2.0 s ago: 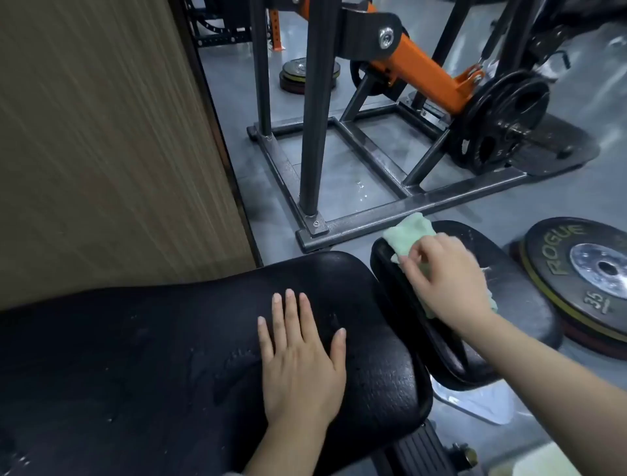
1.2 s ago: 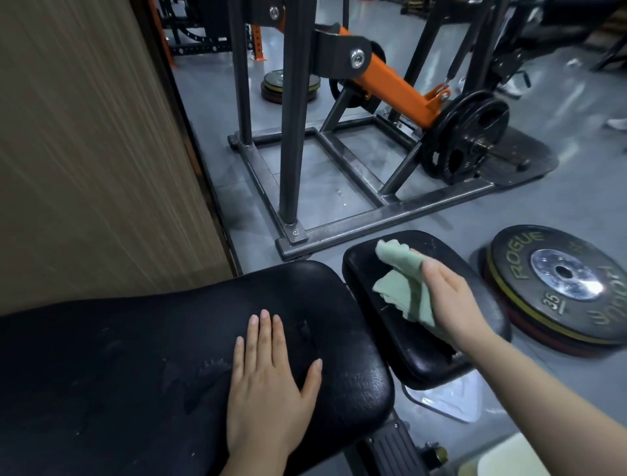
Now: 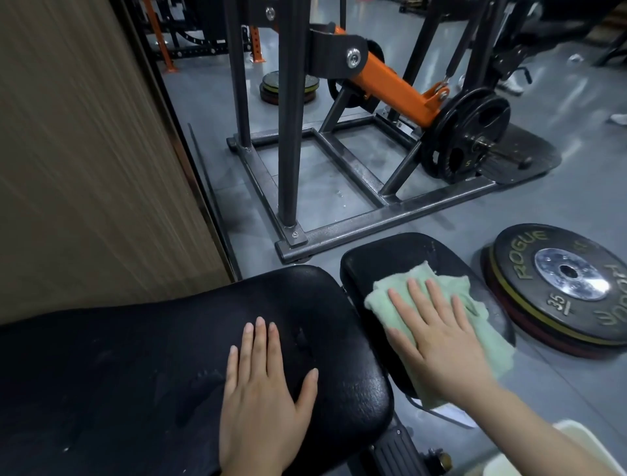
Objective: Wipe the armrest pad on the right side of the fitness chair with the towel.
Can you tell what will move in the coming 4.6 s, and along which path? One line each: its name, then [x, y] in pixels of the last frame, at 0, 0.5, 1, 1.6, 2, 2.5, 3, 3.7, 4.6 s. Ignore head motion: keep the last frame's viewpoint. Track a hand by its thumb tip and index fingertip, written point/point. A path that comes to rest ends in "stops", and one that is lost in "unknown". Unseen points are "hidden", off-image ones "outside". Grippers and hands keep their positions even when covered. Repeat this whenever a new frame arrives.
light green towel: [437, 322] [424, 300] [423, 276] [415, 272] [453, 297] [438, 328] [409, 292] [387, 262] [458, 297]
right hand: [389, 323]/[388, 292] [385, 300]/[377, 265] [383, 269]/[377, 242] [375, 265]/[365, 241] [414, 285]/[406, 258] [395, 335]/[379, 309] [374, 294]/[359, 260] [346, 263]/[327, 256] [415, 275]/[418, 248]

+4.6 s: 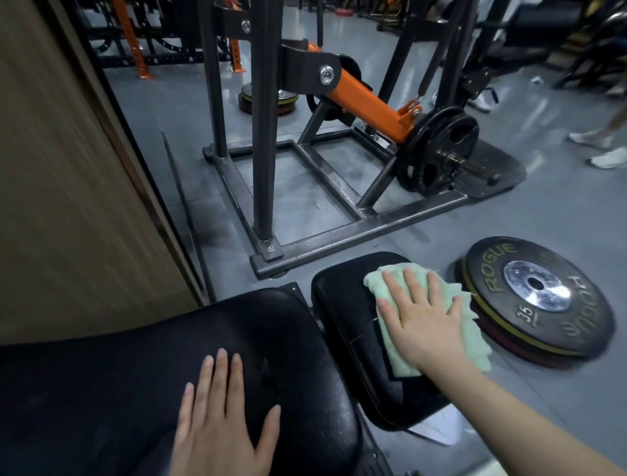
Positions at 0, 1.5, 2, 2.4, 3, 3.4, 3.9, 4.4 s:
light green towel: [427, 319] [408, 381] [415, 380] [436, 366] [429, 369] [419, 377] [440, 364] [444, 350]
left hand: [274, 393]/[239, 365] [273, 396]/[232, 369] [272, 404]/[229, 360] [270, 403]/[226, 362] [271, 402]/[228, 362] [270, 405]/[227, 364] [353, 383]/[320, 336] [349, 376]/[322, 348]
right hand: [384, 297]/[388, 268] [404, 360]/[436, 346] [410, 354]/[442, 340] [427, 339]/[457, 327] [424, 345]/[455, 334] [409, 345]/[437, 328] [423, 333]/[442, 310] [431, 338]/[419, 301]

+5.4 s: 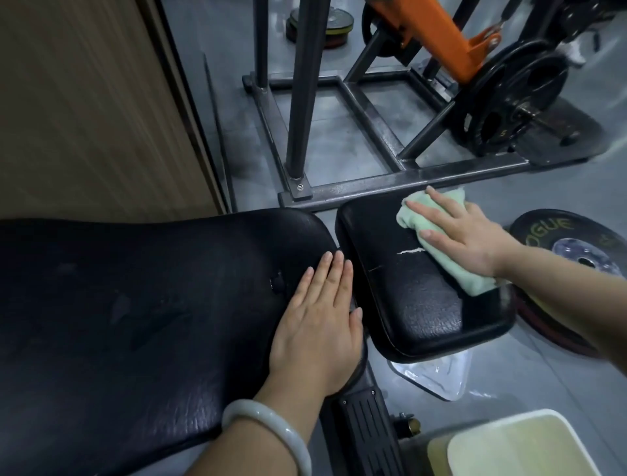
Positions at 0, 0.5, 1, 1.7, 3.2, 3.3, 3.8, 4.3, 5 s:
light green towel: [446, 238] [446, 234] [434, 220] [414, 228] [365, 223] [365, 222] [388, 228] [398, 228] [418, 218]
left hand: [360, 303]/[345, 254] [355, 306]/[339, 269] [354, 307]/[339, 270] [354, 308]/[340, 270] [356, 313]/[345, 268] [356, 313]/[346, 268] stops
right hand: [426, 231]/[409, 199] [425, 238]/[404, 206] [408, 225]/[383, 197] [385, 246]/[354, 225] [344, 232]/[314, 214] [346, 234]/[315, 208] [351, 209]/[329, 193] [367, 235]/[339, 214] [392, 224]/[371, 192]

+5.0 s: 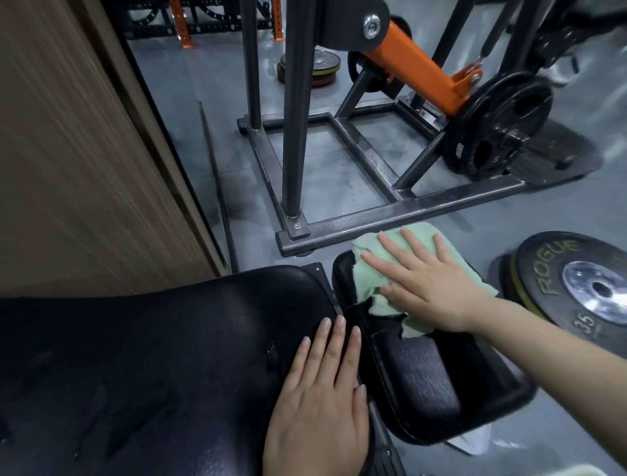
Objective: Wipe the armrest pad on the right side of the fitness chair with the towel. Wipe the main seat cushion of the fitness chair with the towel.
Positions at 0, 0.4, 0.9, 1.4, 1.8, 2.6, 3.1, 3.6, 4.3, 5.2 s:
light green towel: [416, 277] [426, 311] [409, 324] [397, 348] [398, 340] [329, 319] [356, 367] [362, 382] [335, 374] [322, 327]
left hand: [356, 387]/[348, 334] [357, 385]/[342, 334] [355, 385]/[336, 334] [355, 386]/[339, 333] [387, 372]/[342, 310] [375, 287]/[330, 242] [406, 335]/[338, 303] [404, 356]/[353, 319] [381, 351]/[331, 317] [370, 300]/[328, 253]
right hand: [389, 286]/[365, 248] [382, 328]/[362, 286] [364, 343]/[341, 296] [359, 316]/[346, 276] [441, 287]/[439, 255] [433, 297]/[421, 274] [433, 298]/[424, 261] [428, 301]/[425, 258] [427, 298]/[425, 260] [429, 301]/[427, 255]

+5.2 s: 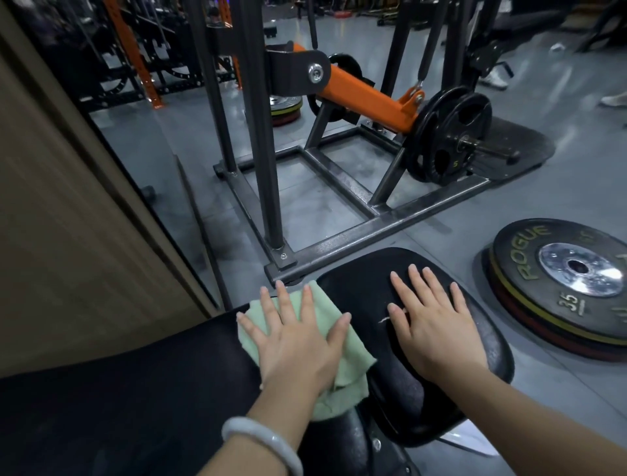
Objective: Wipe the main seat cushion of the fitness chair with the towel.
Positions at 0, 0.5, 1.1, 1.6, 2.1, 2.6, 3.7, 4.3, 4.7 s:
light green towel: [309, 349] [298, 405] [290, 407] [289, 374] [288, 374] [308, 380] [323, 404] [316, 393] [328, 410]
left hand: [346, 316]/[306, 278] [336, 394]/[305, 353] [327, 387]/[298, 359] [309, 343]/[284, 286] [220, 395]/[212, 373] [217, 393]/[210, 367] [223, 392]/[216, 360] [223, 392]/[215, 364] [224, 393]/[214, 367]
right hand: [400, 306]/[395, 264] [399, 303]/[396, 267] [396, 309]/[394, 267] [361, 302]/[372, 267] [234, 372]/[257, 307] [243, 372]/[274, 308] [261, 398]/[280, 336] [261, 382]/[267, 329] [273, 413]/[286, 357]

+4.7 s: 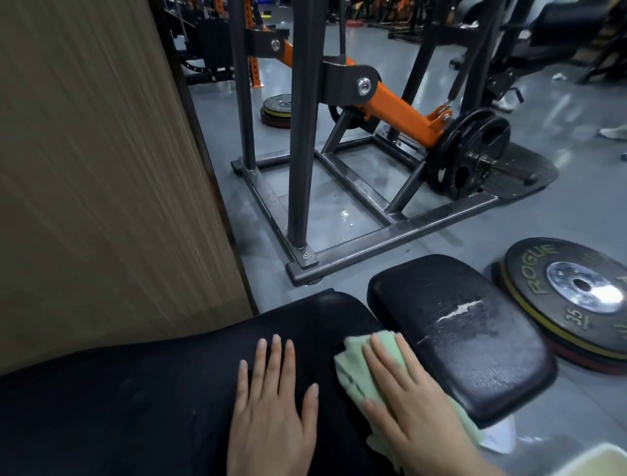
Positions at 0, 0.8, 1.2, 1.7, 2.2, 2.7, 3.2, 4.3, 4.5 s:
light green towel: [397, 395] [402, 404] [482, 315] [437, 334] [432, 331] [416, 306] [406, 295] [408, 291] [413, 306]
left hand: [309, 374]/[285, 352] [309, 375]/[284, 350] [308, 374]/[283, 350] [348, 363]/[319, 321] [459, 328]/[421, 300] [436, 288]/[394, 260] [415, 270]/[380, 253] [429, 281]/[419, 251] [441, 312]/[442, 276]
right hand: [359, 393]/[357, 345] [417, 402]/[393, 373] [513, 283]/[466, 278] [470, 287]/[462, 273] [486, 293]/[464, 273] [486, 299]/[458, 266] [483, 298]/[448, 267] [461, 307]/[448, 283] [463, 307]/[450, 286]

